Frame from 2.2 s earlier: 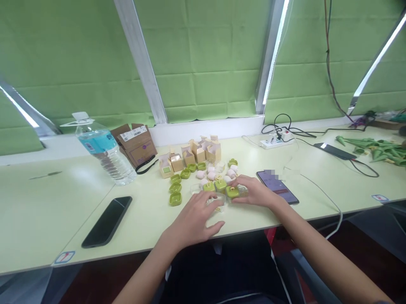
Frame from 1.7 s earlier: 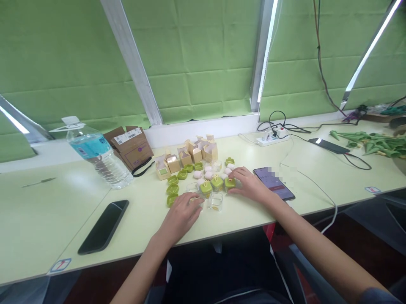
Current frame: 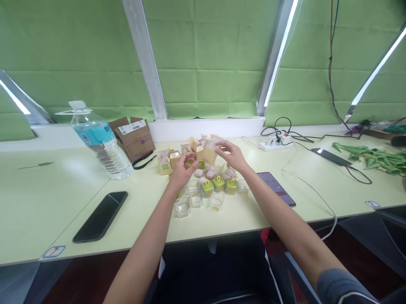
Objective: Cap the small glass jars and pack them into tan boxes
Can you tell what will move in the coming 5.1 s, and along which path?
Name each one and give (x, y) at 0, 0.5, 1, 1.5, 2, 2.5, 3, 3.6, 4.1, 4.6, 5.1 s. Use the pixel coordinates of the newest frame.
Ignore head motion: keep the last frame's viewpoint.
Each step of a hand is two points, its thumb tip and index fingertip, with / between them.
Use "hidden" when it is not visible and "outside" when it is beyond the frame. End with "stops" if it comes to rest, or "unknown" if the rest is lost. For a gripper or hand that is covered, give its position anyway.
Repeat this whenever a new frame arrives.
small glass jar with green lid: (219, 183) (219, 183) (218, 182) (219, 182) (219, 177) (221, 162) (228, 151) (220, 162) (218, 164) (218, 166) (219, 170)
small tan box with green label: (207, 154) (202, 163) (192, 161) (194, 159) (196, 160) (195, 161) (205, 172) (201, 171) (201, 170) (205, 172) (206, 173)
left hand: (199, 162)/(196, 155) (205, 167)/(195, 152) (186, 158)/(190, 155) (186, 158)/(197, 157) (188, 159)/(199, 156) (192, 160)/(191, 153) (199, 169)/(203, 165) (197, 164)/(202, 163) (197, 163)/(200, 163) (199, 168)/(202, 165) (202, 169)/(204, 167)
right hand: (216, 150)/(216, 146) (216, 162)/(217, 153) (217, 189)/(214, 177) (218, 192)/(212, 179) (216, 183)/(213, 172) (220, 165)/(218, 154) (232, 154)/(228, 144) (223, 169)/(220, 155) (219, 172)/(215, 158) (222, 167)/(220, 162) (220, 170)/(224, 168)

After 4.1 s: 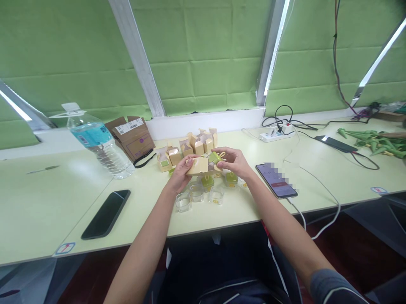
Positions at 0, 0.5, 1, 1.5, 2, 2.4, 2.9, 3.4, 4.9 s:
left hand: (194, 159)/(198, 159) (196, 163)/(199, 160) (200, 165)/(201, 162) (198, 162)/(201, 162) (198, 162)/(200, 164) (191, 156)/(194, 158) (197, 163)/(199, 155) (202, 168)/(198, 153) (208, 170)/(203, 159)
right hand: (216, 166)/(212, 152) (218, 161)/(218, 156) (217, 164)/(222, 162) (213, 171)/(215, 168) (213, 165)/(209, 166) (220, 153)/(214, 154) (214, 162)/(211, 155) (214, 161)/(215, 143) (211, 164)/(208, 158)

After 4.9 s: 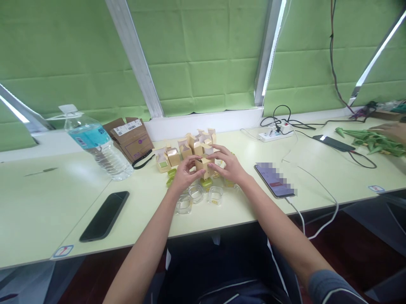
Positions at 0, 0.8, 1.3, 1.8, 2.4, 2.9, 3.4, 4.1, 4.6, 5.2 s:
left hand: (206, 171)/(201, 159) (206, 170)/(197, 154) (206, 170)/(198, 153) (207, 171)/(201, 154) (207, 172)/(201, 153) (207, 172)/(202, 155) (207, 170)/(202, 157) (207, 170)/(202, 160) (197, 164)/(195, 155) (187, 158)/(194, 154)
right hand: (210, 165)/(207, 159) (210, 165)/(205, 152) (208, 166)/(204, 158) (210, 162)/(207, 158) (209, 163)/(205, 160) (208, 164)/(205, 162) (207, 166)/(203, 162) (206, 168)/(202, 163) (207, 169)/(203, 154) (203, 180)/(201, 152)

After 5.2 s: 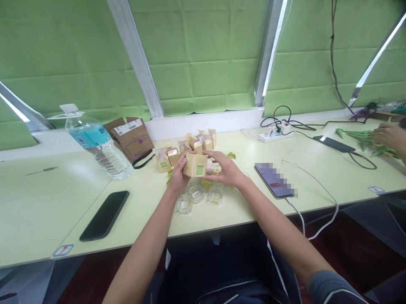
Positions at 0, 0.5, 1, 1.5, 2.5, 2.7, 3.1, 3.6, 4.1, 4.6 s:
small tan box with green label: (195, 165) (201, 165) (201, 163) (206, 163) (242, 147) (239, 150) stops
left hand: (187, 158)/(195, 154) (191, 158)/(197, 153) (199, 164)/(196, 152) (204, 168)/(198, 153) (199, 161)/(196, 154) (199, 161)/(196, 155) (200, 162)/(200, 160) (201, 165)/(202, 165) (206, 170)/(206, 170) (210, 178)/(209, 177)
right hand: (204, 180)/(202, 152) (205, 178)/(203, 155) (205, 176)/(204, 152) (209, 166)/(206, 153) (243, 149)/(246, 139) (241, 152)/(243, 143) (236, 153)/(236, 144) (219, 162)/(215, 161) (216, 167)/(213, 169) (214, 168)/(212, 171)

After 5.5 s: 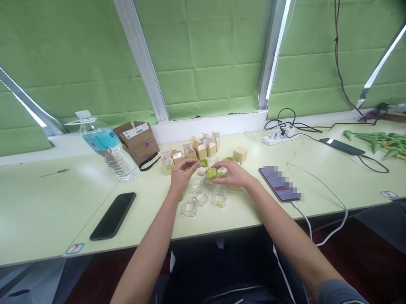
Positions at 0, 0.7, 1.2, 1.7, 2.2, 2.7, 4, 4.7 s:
small glass jar with green lid: (211, 175) (212, 169) (214, 166) (212, 167) (213, 164) (213, 166) (213, 173) (214, 166)
small tan box with green label: (167, 165) (165, 160) (169, 151) (202, 150) (204, 147) (201, 152) stops
left hand: (200, 163)/(198, 161) (172, 165)/(161, 156) (170, 154)/(146, 147) (199, 154)/(184, 143) (206, 164)/(196, 155) (208, 169)/(191, 147) (208, 166)/(189, 150) (209, 167)/(188, 149)
right hand: (212, 182)/(211, 169) (213, 176)/(212, 163) (214, 173)/(213, 159) (213, 177)/(211, 160) (213, 174)/(212, 157) (213, 175)/(211, 160) (215, 181)/(209, 170) (213, 171)/(210, 160)

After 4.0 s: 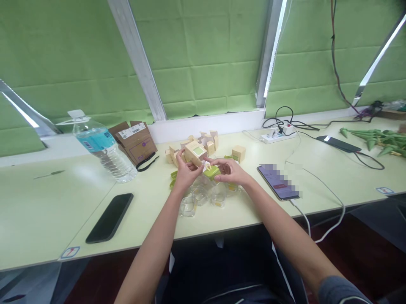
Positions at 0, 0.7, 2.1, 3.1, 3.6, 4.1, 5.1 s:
small glass jar with green lid: (212, 172) (212, 165) (212, 171) (211, 162) (211, 161) (208, 160) (212, 166)
small tan box with green label: (195, 152) (196, 152) (197, 153) (198, 153) (201, 154) (195, 152) (206, 155)
left hand: (206, 165)/(187, 150) (207, 166)/(186, 148) (205, 164)/(188, 150) (205, 165)/(188, 149) (209, 167)/(191, 150) (205, 164)/(185, 149) (208, 168)/(196, 152)
right hand: (214, 180)/(207, 169) (211, 170)/(208, 160) (213, 175)/(208, 170) (210, 166)/(211, 159) (213, 161)/(219, 159) (209, 169)/(211, 158) (208, 172)/(210, 149)

